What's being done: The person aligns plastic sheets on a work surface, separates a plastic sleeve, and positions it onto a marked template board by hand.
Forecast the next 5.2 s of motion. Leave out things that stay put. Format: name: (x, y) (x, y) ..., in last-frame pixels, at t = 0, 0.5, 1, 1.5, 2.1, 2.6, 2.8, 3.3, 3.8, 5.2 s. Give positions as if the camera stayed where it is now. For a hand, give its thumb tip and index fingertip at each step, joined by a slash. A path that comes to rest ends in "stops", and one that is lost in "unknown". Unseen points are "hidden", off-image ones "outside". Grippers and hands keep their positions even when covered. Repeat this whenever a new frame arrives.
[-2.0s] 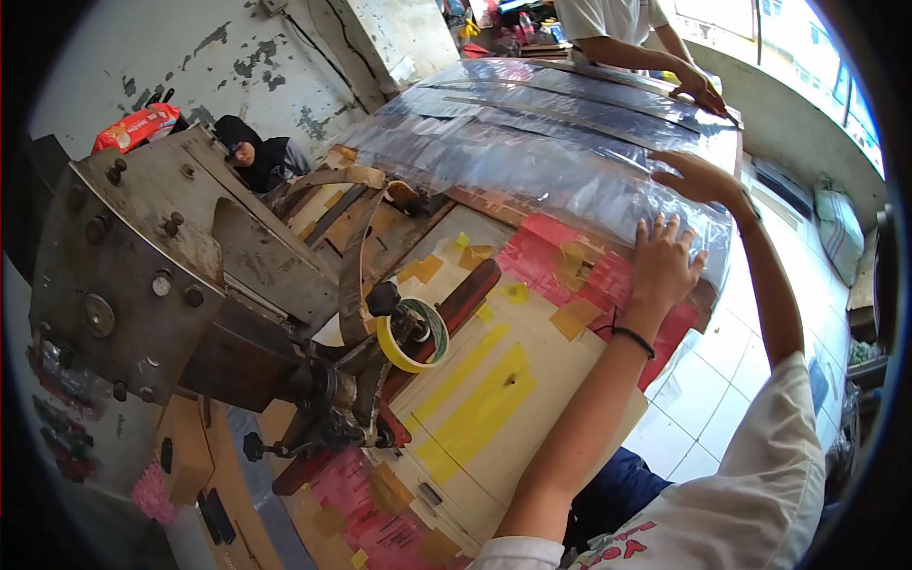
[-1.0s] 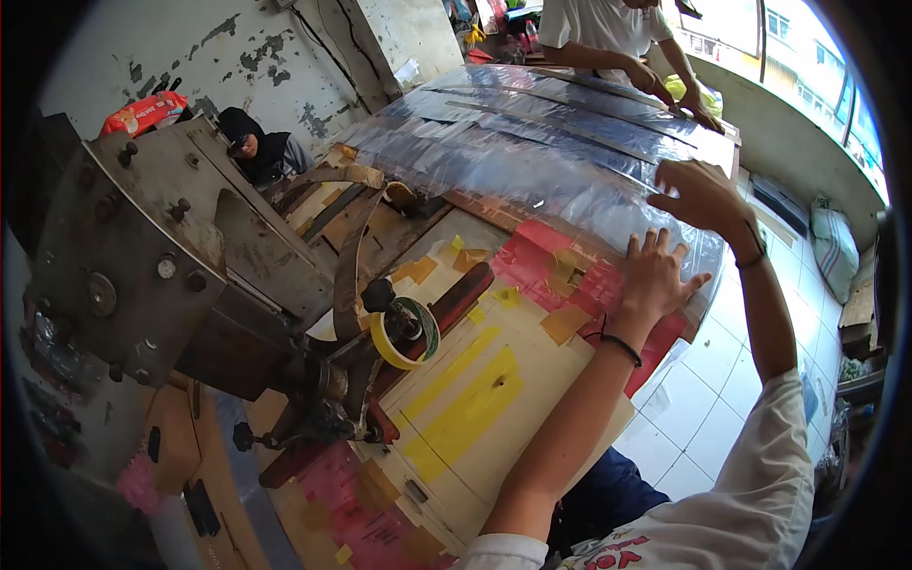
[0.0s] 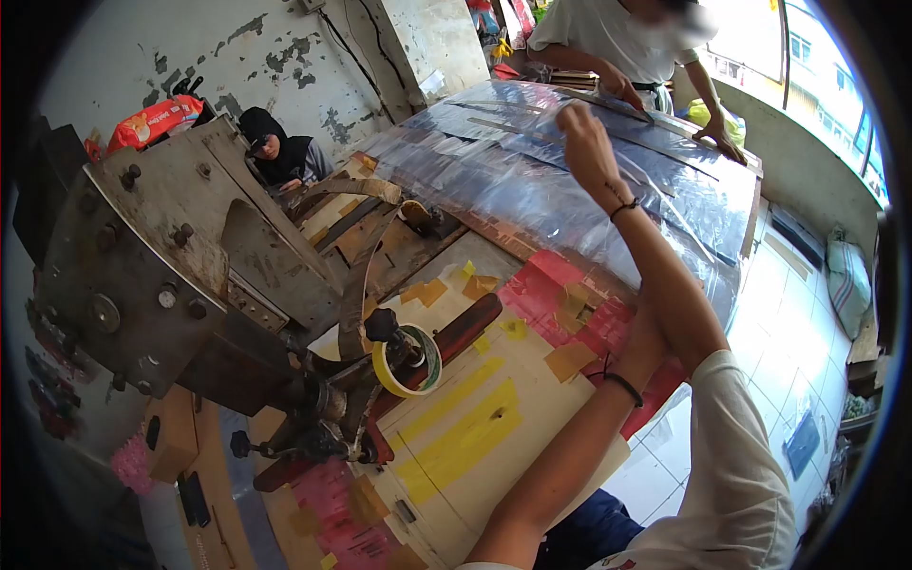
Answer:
left hand: (698, 319)/(694, 277) (702, 321)/(695, 279) (701, 316)/(698, 283) (702, 322)/(697, 281) (698, 320)/(691, 286) (710, 325)/(700, 299) (682, 548)/(703, 513) outside/(278, 560) (285, 554)/(263, 547) (281, 491)/(260, 463)
right hand: (570, 129)/(560, 121) (565, 159)/(548, 125) (541, 213)/(532, 195) (539, 206)/(552, 176) (551, 169)/(542, 153) (615, 515)/(616, 506) (570, 544)/(581, 509) (507, 552)/(518, 511) (504, 556)/(512, 515) (514, 545)/(525, 507)

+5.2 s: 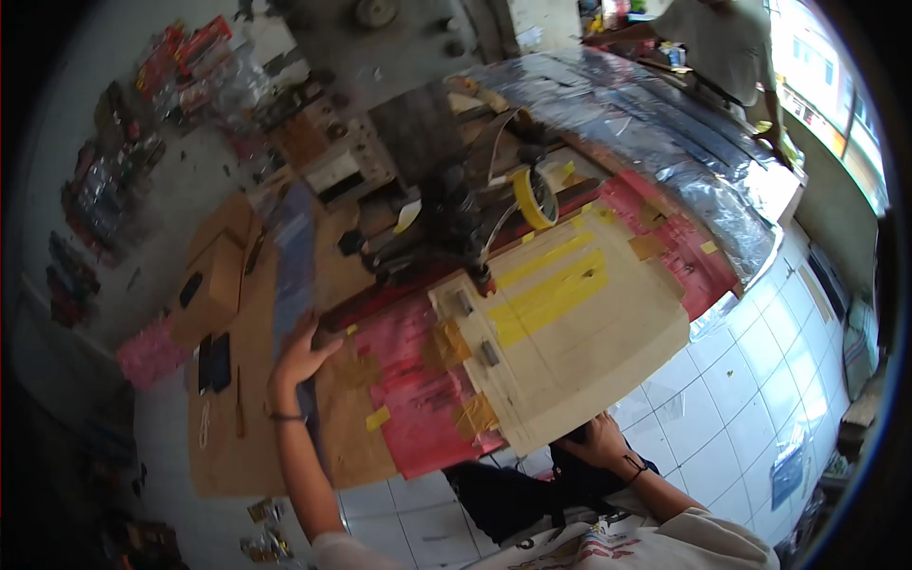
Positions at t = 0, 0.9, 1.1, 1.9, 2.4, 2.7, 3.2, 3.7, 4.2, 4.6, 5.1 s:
left hand: (335, 345)/(317, 316) (202, 367)/(207, 377) (237, 412)/(237, 424) (318, 442)/(306, 431) (319, 449)/(307, 429) (315, 451)/(308, 427) (316, 448)/(309, 431) (339, 430)/(333, 417) (324, 424)/(325, 418) (328, 426)/(328, 418) (331, 433)/(330, 422)

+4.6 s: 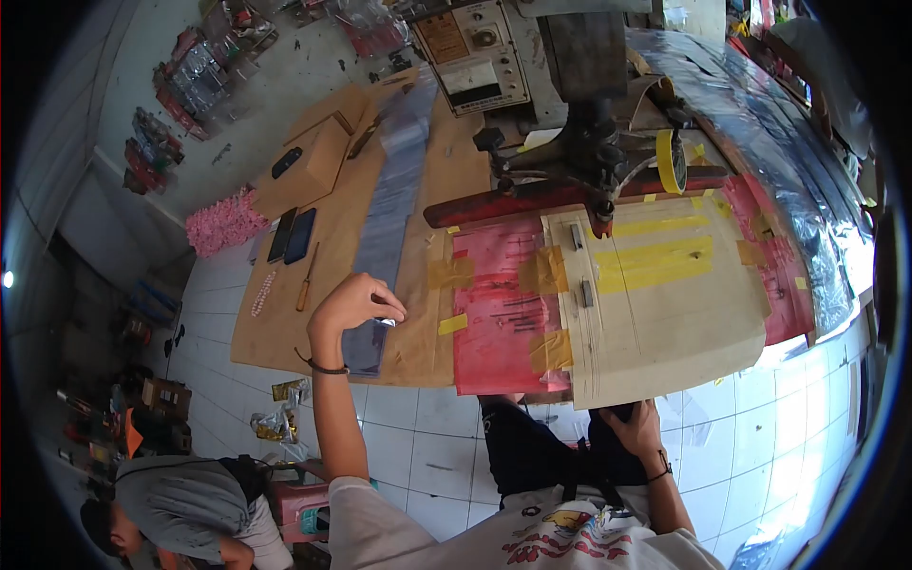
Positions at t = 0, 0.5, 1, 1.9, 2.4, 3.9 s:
left hand: (399, 319)/(400, 312) (398, 327)/(399, 317) (396, 331)/(401, 316) (402, 326)/(405, 320) (395, 333)/(391, 330) (369, 328)/(373, 328)
right hand: (602, 414)/(624, 386) (605, 414)/(628, 384) (606, 414)/(629, 383) (605, 413)/(627, 383) (606, 416)/(631, 379) (632, 411)/(659, 377)

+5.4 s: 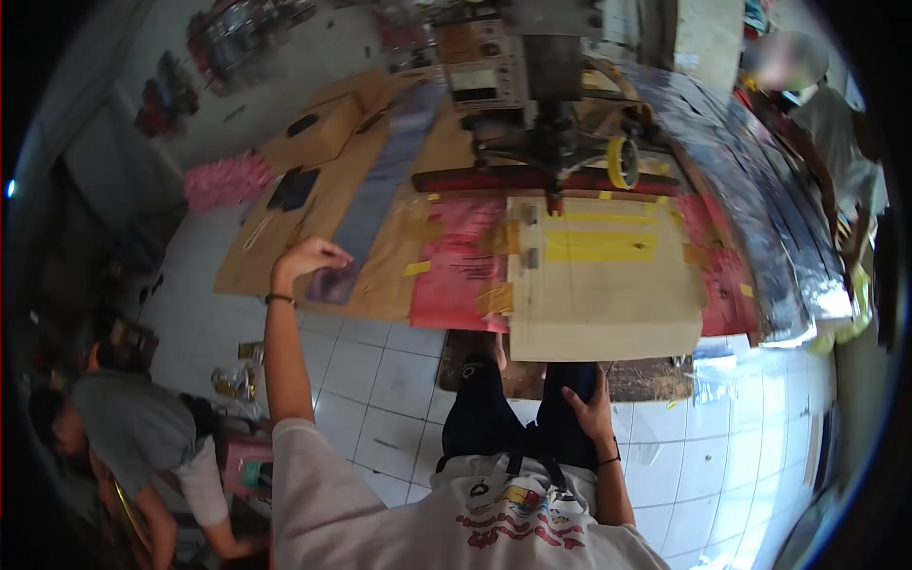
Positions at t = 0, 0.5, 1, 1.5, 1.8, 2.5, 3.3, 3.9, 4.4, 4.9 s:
clear plastic sleeve: hidden hidden (372, 189) (338, 132) (313, 104) (293, 119) (340, 240) (375, 313) (368, 279) (315, 269)
left hand: (346, 267)/(348, 261) (349, 262)/(351, 260) (347, 261)/(348, 261) (241, 142)/(242, 140) (203, 65)/(202, 65) (165, 137)/(164, 136) unknown
right hand: (564, 392)/(600, 364) (512, 421)/(501, 391) (353, 295)/(349, 276) (343, 294)/(353, 271) (337, 288)/(354, 272) (351, 236)/(359, 212) (364, 236)/(372, 216) (373, 223)/(378, 207) (367, 226)/(373, 202) (370, 201)/(378, 194)

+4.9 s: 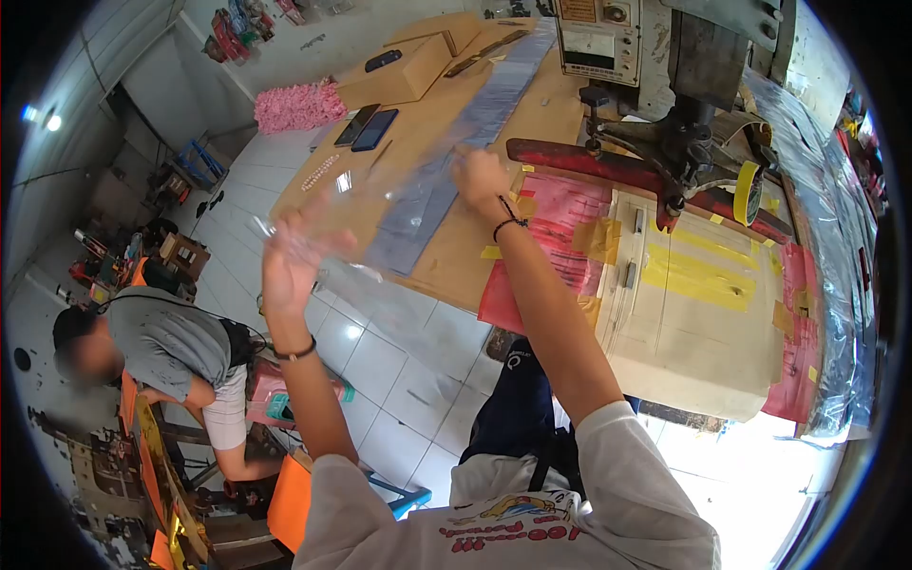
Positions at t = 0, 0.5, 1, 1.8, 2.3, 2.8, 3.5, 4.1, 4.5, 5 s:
clear plastic sleeve: (378, 235) (382, 293) (372, 251) (409, 243) (422, 338) (386, 332) (445, 316) (587, 330) (647, 445) (637, 402)
left hand: (275, 224)/(300, 231) (269, 326)/(292, 333) (325, 453)/(338, 458) (381, 205)/(394, 218) (374, 328)/(385, 325) (372, 319)/(372, 317) (426, 250)/(416, 241) (478, 425)/(524, 362) (542, 409)/(559, 398) (567, 459)/(554, 457)
right hand: (453, 160)/(464, 152) (461, 91)/(460, 107) (349, 197)/(326, 193) (436, 191)/(440, 172) (434, 185)/(437, 162) (349, 336)/(356, 274) (454, 307)/(427, 284) (606, 361)/(628, 304) unknown

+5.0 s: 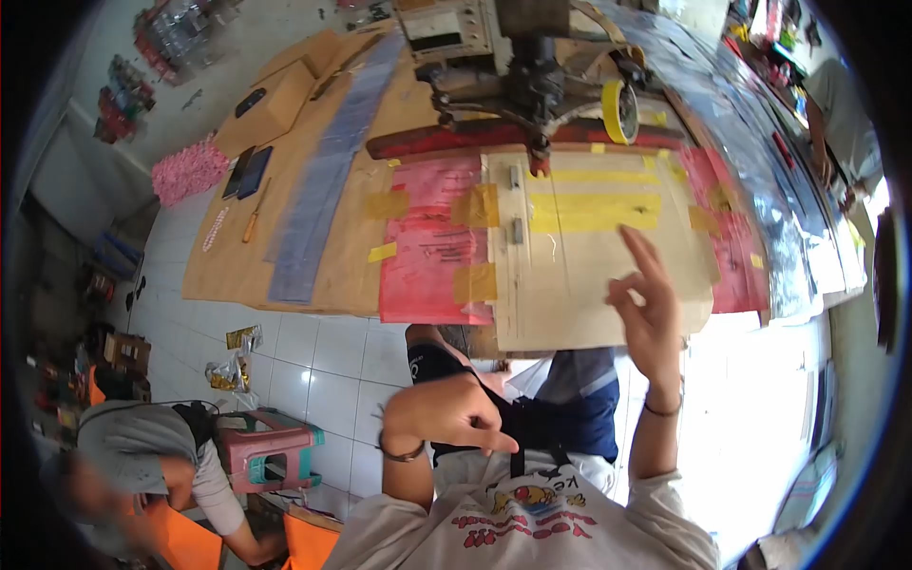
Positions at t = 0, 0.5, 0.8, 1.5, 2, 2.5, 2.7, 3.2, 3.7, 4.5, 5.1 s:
clear plastic sleeve: (563, 349) (565, 295) (560, 269) (566, 238) (571, 240) (566, 242) (571, 239) (573, 237) (571, 237) stops
left hand: (515, 428)/(502, 430) (577, 293)/(574, 253) (571, 289)/(556, 242) (564, 268)/(555, 213) (562, 267)/(558, 221) (549, 250)/(546, 215) (551, 261)/(551, 218) (557, 259)/(544, 210) (552, 250)/(540, 201) (557, 270)/(540, 210) (558, 258)/(543, 207)
right hand: (620, 286)/(620, 278) (579, 274)/(579, 226) (562, 262)/(568, 201) (580, 245)/(572, 200) (596, 234)/(594, 193) (587, 273)/(568, 230) (586, 253)/(570, 215) (589, 251)/(576, 215) (587, 277)/(570, 233) (588, 256)/(582, 211) (582, 243)/(578, 208)

